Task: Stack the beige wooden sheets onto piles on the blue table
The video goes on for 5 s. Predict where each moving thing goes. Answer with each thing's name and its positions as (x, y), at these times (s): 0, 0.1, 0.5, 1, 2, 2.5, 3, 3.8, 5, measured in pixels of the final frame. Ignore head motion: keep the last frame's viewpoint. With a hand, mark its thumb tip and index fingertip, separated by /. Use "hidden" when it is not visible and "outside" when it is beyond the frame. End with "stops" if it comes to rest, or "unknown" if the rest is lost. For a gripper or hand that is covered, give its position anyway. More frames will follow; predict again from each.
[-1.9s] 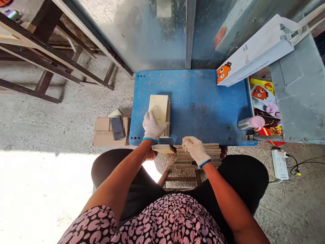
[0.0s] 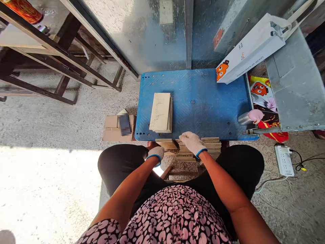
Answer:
beige wooden sheet: (167, 144) (167, 146) (161, 156) (171, 142) (164, 113) (160, 103) (162, 102) (161, 109) (161, 109)
left hand: (166, 150)/(163, 147) (163, 147)/(160, 143) (152, 132)/(149, 131) (162, 131)/(155, 114) (170, 132)/(152, 117) (166, 119)/(149, 111) (165, 120)/(149, 108) (165, 159)/(162, 141) unknown
right hand: (180, 137)/(182, 141) (177, 143)/(180, 145) (169, 161)/(165, 154) (172, 145)/(170, 145) (181, 126)/(182, 134) (178, 129)/(181, 136) (178, 129)/(180, 136) (180, 131)/(181, 138) (176, 143)/(179, 146)

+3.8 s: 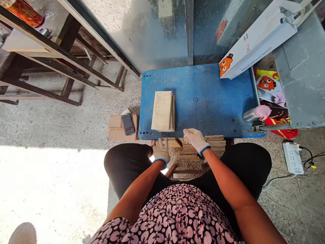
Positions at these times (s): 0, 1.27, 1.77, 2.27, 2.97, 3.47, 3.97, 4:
beige wooden sheet: (170, 142) (168, 143) (164, 150) (174, 134) (177, 118) (161, 104) (165, 101) (165, 101)
right hand: (183, 130)/(184, 136) (179, 142)/(182, 145) (171, 152)/(168, 149) (182, 136)/(183, 140) (186, 125)/(184, 130) (184, 125)/(185, 131) stops

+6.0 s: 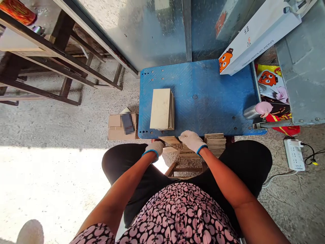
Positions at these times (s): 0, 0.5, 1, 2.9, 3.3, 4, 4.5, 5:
beige wooden sheet: (169, 140) (163, 148) (171, 132) hidden (160, 99) stops
beige wooden sheet: hidden hidden hidden (170, 135) (172, 138) (173, 137) (166, 146) (169, 134)
left hand: (163, 152)/(163, 150) (150, 145)/(153, 147) (164, 129)/(149, 112) unknown
right hand: (179, 138)/(180, 140) (171, 150)/(169, 146) (178, 135)/(181, 139) (182, 125)/(181, 133) (181, 126)/(181, 133) (181, 131)/(181, 136) (171, 151)/(169, 146) (176, 136)/(174, 136)

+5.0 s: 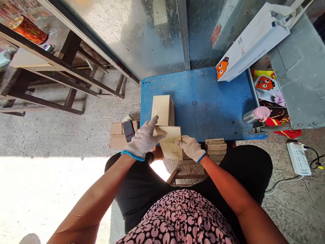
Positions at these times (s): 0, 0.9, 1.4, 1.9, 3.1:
beige wooden sheet: (170, 142) (166, 120) (159, 110) (160, 111) (158, 115)
left hand: (161, 136)/(158, 121) (174, 134)/(155, 119) (168, 120)/(151, 113) (168, 121)/(152, 112) (187, 164)/(185, 157)
right hand: (177, 143)/(175, 143) (186, 125)/(186, 131) (184, 128)/(185, 134) (183, 129)/(183, 135) (201, 149)/(199, 152)

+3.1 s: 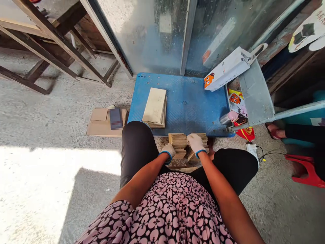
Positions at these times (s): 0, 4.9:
left hand: (173, 153)/(171, 148) (182, 145)/(182, 145)
right hand: (188, 138)/(186, 141) (195, 126)/(199, 130)

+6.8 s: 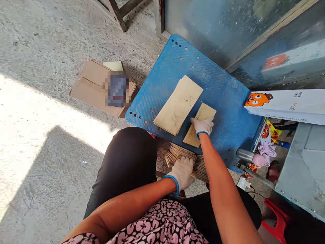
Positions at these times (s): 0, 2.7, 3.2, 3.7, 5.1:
left hand: (193, 179)/(192, 166) (170, 174)/(170, 171) unknown
right hand: (191, 120)/(213, 118) (184, 179)/(185, 179) (184, 181)/(183, 180) (184, 182)/(183, 181) (188, 186)/(187, 184)

